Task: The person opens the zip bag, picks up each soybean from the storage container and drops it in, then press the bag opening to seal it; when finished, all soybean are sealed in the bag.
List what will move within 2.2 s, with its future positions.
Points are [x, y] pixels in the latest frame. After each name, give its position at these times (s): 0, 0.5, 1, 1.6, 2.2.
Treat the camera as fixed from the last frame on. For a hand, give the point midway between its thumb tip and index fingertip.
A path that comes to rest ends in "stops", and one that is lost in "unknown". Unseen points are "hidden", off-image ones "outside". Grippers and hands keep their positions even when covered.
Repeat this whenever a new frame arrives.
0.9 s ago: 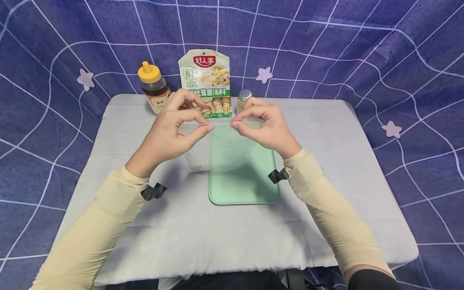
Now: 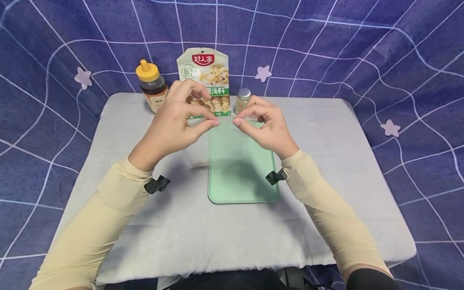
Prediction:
clear plastic zip bag: [221, 143] [223, 134] [220, 135] [177, 169] hidden
left hand: [211, 122] [187, 112] [178, 109] [124, 145] unknown
right hand: [230, 121] [248, 109] [252, 107] [220, 154] unknown

